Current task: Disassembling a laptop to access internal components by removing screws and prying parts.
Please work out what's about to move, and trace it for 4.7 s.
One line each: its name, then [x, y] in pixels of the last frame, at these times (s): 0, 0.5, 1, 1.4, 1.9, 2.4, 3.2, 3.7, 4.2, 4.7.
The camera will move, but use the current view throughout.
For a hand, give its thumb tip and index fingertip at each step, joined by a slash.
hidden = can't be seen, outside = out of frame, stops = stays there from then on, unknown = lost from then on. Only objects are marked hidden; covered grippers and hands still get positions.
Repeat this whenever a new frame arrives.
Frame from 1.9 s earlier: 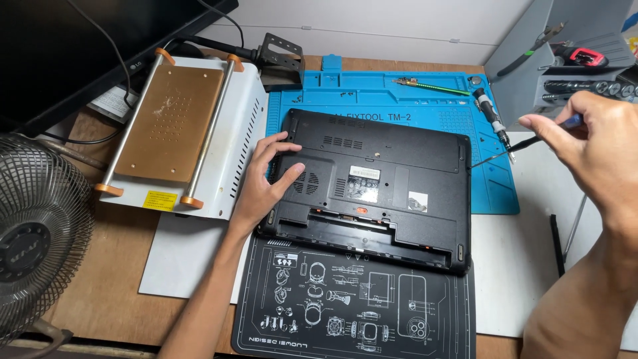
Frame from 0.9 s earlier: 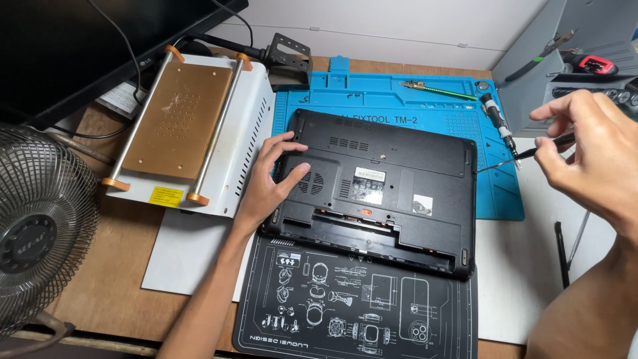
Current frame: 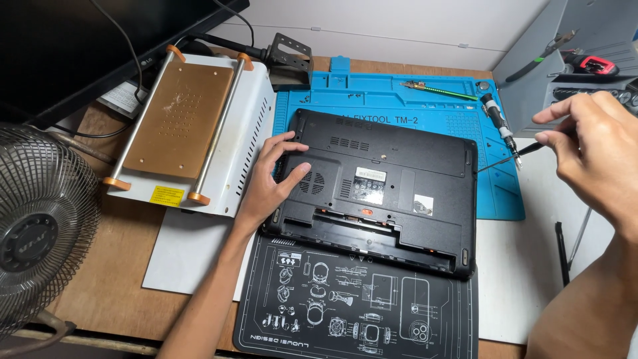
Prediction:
black precision screwdriver with blue cap: [531, 149] [531, 149] [531, 149] [531, 148] [530, 146] [517, 140] [447, 147] [433, 150] [432, 153] [427, 158]
right hand: [544, 134]/[543, 121] [547, 131]/[543, 122] [545, 131]/[539, 128] [543, 129]/[536, 130] [533, 122]/[542, 127] [513, 126]/[536, 103] [464, 132]/[493, 95] [437, 141]/[485, 120] [439, 147]/[480, 124] [427, 157]/[470, 126]

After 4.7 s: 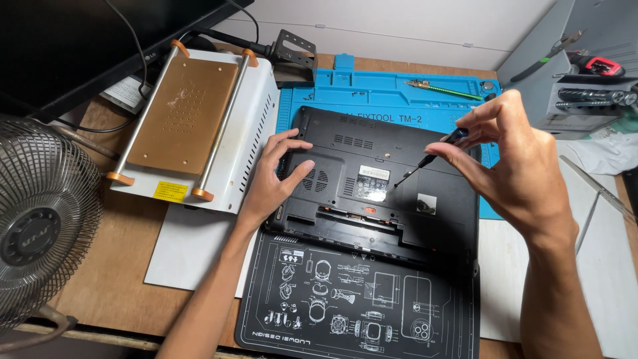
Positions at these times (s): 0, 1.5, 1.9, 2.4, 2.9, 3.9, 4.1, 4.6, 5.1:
black precision screwdriver with blue cap: [431, 158] [525, 111] [538, 109] [531, 108] [530, 108] [516, 121] [512, 121] stops
right hand: [431, 157]/[474, 127] [541, 94]/[540, 95] [559, 87]/[556, 90] [539, 87]/[550, 91] [539, 93]/[560, 77] [523, 101]/[558, 67] [519, 102]/[551, 72] [518, 104]/[543, 83] [519, 107]/[546, 88]

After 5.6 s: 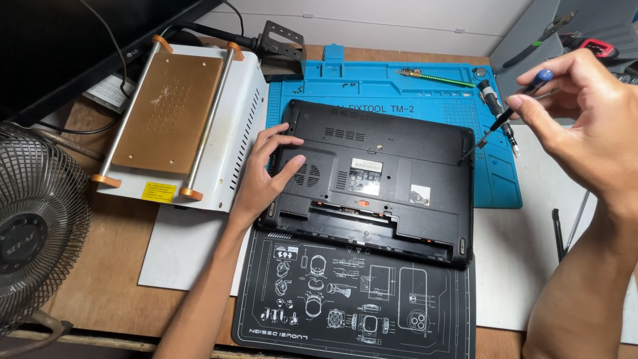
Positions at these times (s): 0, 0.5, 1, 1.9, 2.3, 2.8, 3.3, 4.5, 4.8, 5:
black precision screwdriver with blue cap: [503, 118] [508, 118] [510, 123] [530, 129] [526, 127] [517, 125] stops
right hand: [512, 99]/[532, 86] [518, 97]/[538, 84] [518, 109]/[551, 94] [555, 120]/[554, 107] [546, 119]/[544, 101] [544, 116]/[542, 96] [547, 112]/[540, 92] [549, 108]/[544, 87] [549, 108]/[546, 88] [543, 113]/[547, 98]

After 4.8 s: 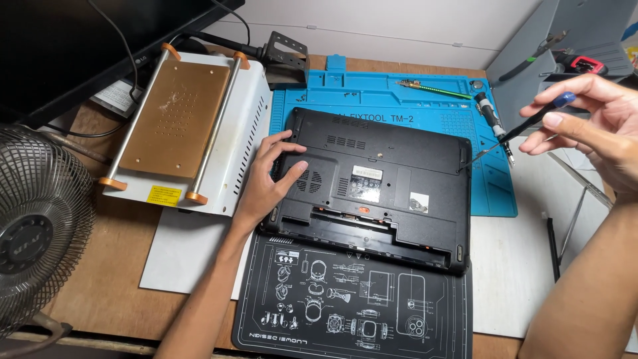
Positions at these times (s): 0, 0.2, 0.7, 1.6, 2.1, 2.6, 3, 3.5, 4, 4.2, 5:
black precision screwdriver with blue cap: [514, 133] [516, 136] [511, 132] [510, 133] [513, 132] [513, 131] [510, 133] [508, 131] [514, 130] [521, 125] [437, 140]
right hand: [543, 122]/[540, 102] [537, 126]/[541, 112] [537, 125]/[532, 100] [535, 125]/[533, 106] [534, 126]/[538, 103] [533, 122]/[537, 98] [525, 127]/[532, 107] [527, 123]/[527, 106] [539, 116]/[542, 95] [546, 112]/[552, 87] [455, 125]/[504, 106]

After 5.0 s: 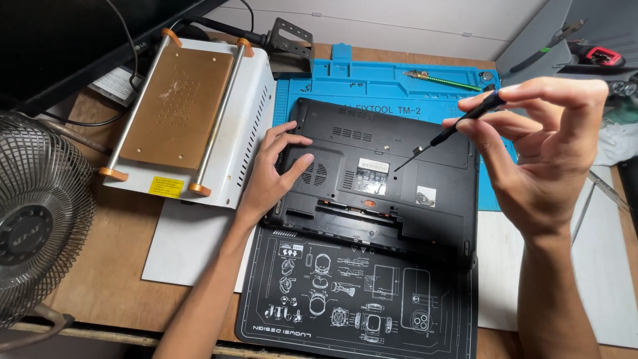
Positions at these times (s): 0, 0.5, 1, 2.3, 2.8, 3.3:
black precision screwdriver with blue cap: [449, 132] [435, 139] [425, 146] [431, 150] stops
right hand: [468, 115]/[523, 95] [447, 126]/[494, 103] [433, 135]/[465, 114] [447, 150]/[469, 133] [441, 148]/[471, 123] [440, 145]/[469, 122]

